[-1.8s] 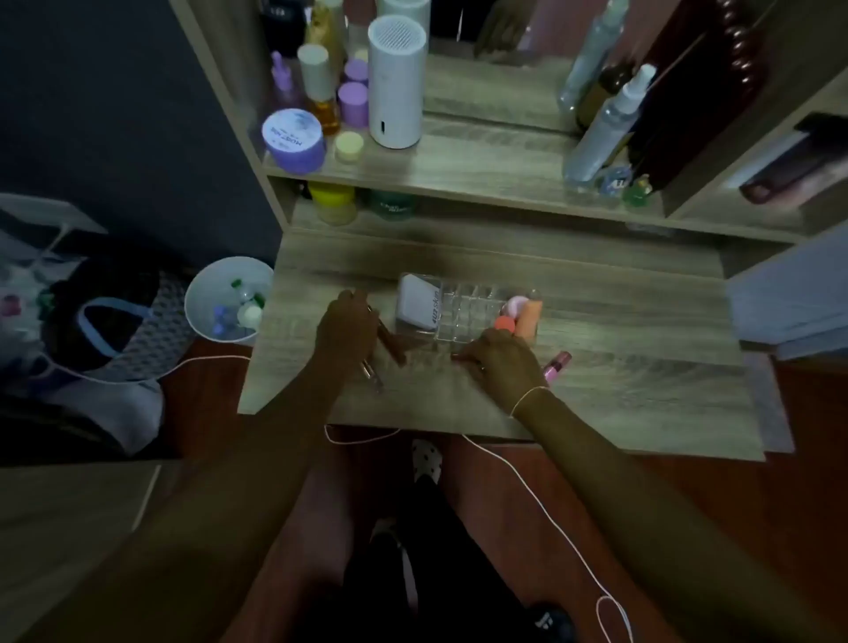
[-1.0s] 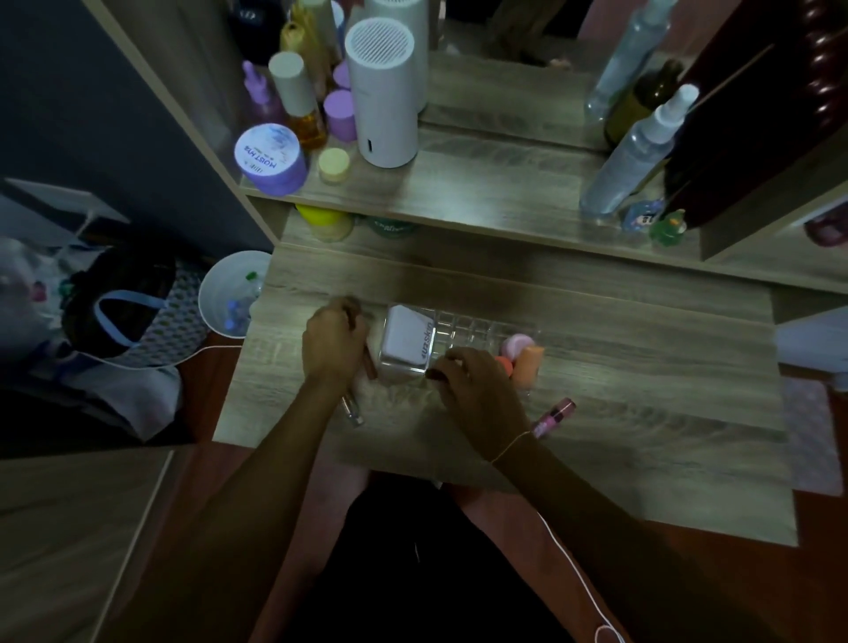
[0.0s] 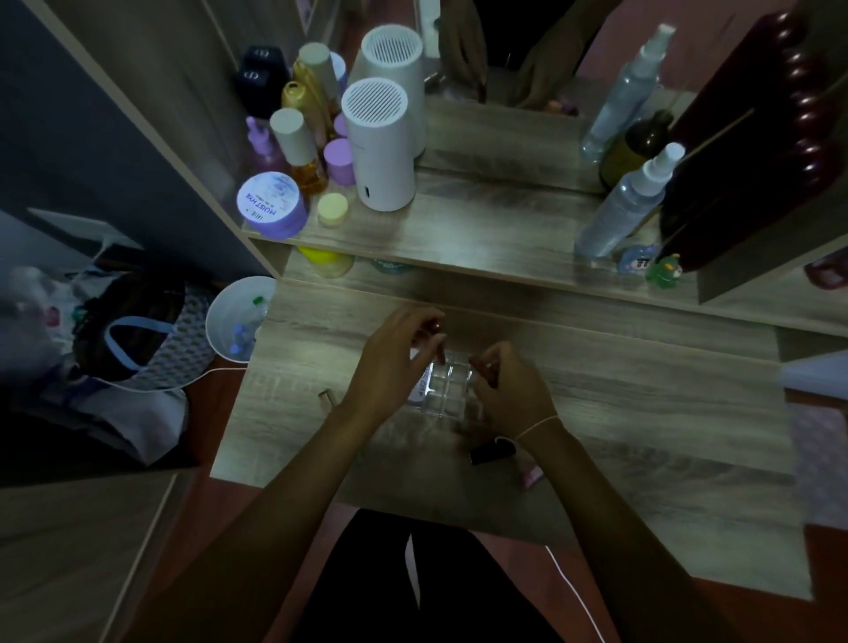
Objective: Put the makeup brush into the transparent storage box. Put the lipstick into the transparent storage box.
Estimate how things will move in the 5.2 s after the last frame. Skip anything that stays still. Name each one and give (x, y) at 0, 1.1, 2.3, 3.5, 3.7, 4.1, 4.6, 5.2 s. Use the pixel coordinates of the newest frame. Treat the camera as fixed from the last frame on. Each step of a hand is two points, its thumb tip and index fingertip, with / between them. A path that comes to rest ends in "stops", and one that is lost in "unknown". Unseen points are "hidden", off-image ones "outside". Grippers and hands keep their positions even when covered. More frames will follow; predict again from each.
slim brown cosmetic tube: (490, 370) (471, 357) stops
gold makeup brush: (329, 403) (329, 403) (329, 403) (348, 399) (381, 380) (420, 368) (426, 371) (440, 377)
pink lipstick tube: (533, 475) (533, 475) (533, 475) (513, 477) (499, 457) (507, 381) (500, 358) (485, 363)
left hand: (440, 336)/(442, 317) (443, 359)/(445, 335) (328, 390)/(309, 371) (353, 415)/(349, 381) (383, 397)/(374, 354) (425, 383)/(417, 353) (426, 376)/(423, 363) (443, 378)/(445, 373)
right hand: (474, 375)/(479, 364) (463, 365)/(460, 350) (571, 443)/(579, 424) (500, 480)/(517, 437) (481, 446)/(521, 401) (499, 392)/(505, 367) (493, 369)/(494, 349) (481, 376)/(480, 359)

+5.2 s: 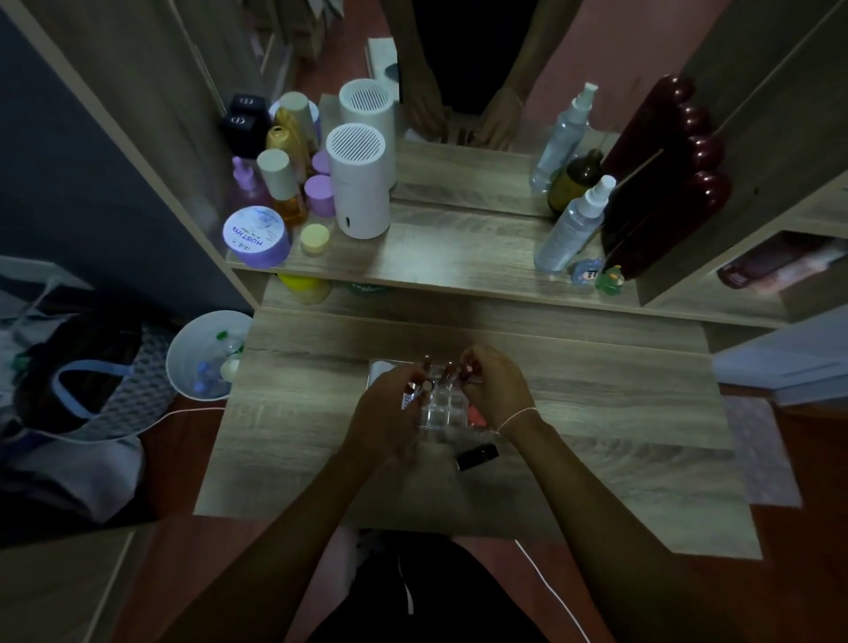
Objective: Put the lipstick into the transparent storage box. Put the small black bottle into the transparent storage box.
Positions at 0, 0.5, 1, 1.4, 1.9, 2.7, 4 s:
small black bottle: (477, 457) (477, 457) (477, 457) (476, 459) (475, 418) (450, 394) (441, 394)
left hand: (430, 389)/(430, 384) (431, 395)/(427, 383) (403, 418)/(404, 396) (412, 466)/(406, 423) (414, 473)/(406, 421) (417, 477)/(404, 418) (420, 479)/(405, 420)
right hand: (463, 386)/(460, 370) (460, 386)/(459, 364) (493, 423)/(499, 401) (491, 475)/(481, 446) (468, 436)/(480, 415) (446, 410)/(444, 392) (452, 421)/(444, 413)

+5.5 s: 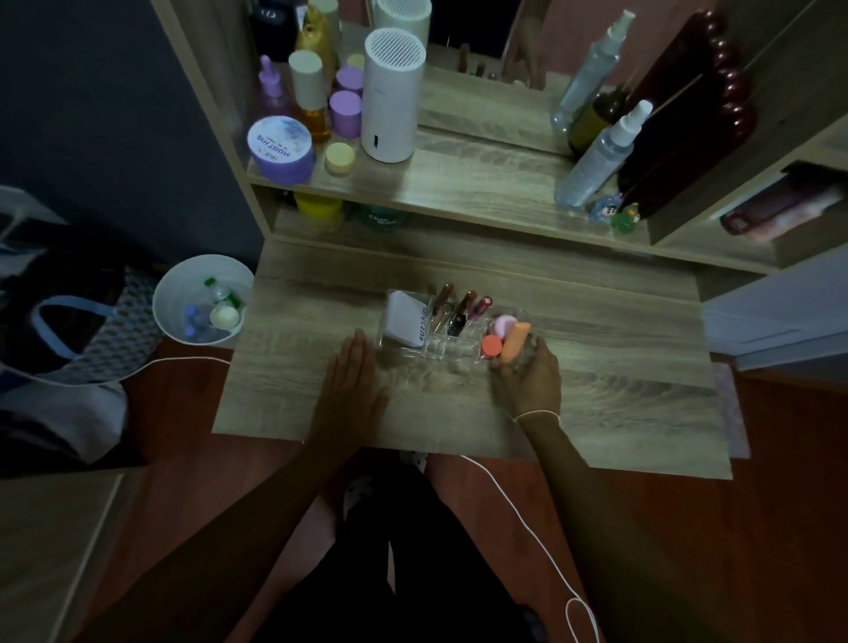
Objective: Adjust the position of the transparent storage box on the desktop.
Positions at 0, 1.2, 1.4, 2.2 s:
transparent storage box: (456, 331) (499, 331) (523, 331) (591, 318)
slim brown cosmetic tube: (441, 298) (492, 297) (521, 298) (599, 284)
slim brown cosmetic tube: (465, 304) (515, 303) (542, 304) (619, 290)
gold makeup brush: (441, 320) (488, 318) (515, 317) (588, 304)
pink lipstick tube: (480, 309) (534, 310) (566, 310) (649, 295)
small black bottle: (456, 325) (503, 325) (528, 325) (598, 311)
left hand: (386, 391)/(367, 347) (426, 391)/(420, 349) (463, 382)/(451, 341) (544, 365)/(533, 323)
right hand: (498, 358)/(528, 340) (521, 381)/(566, 359) (548, 381)/(590, 359) (624, 365)/(658, 343)

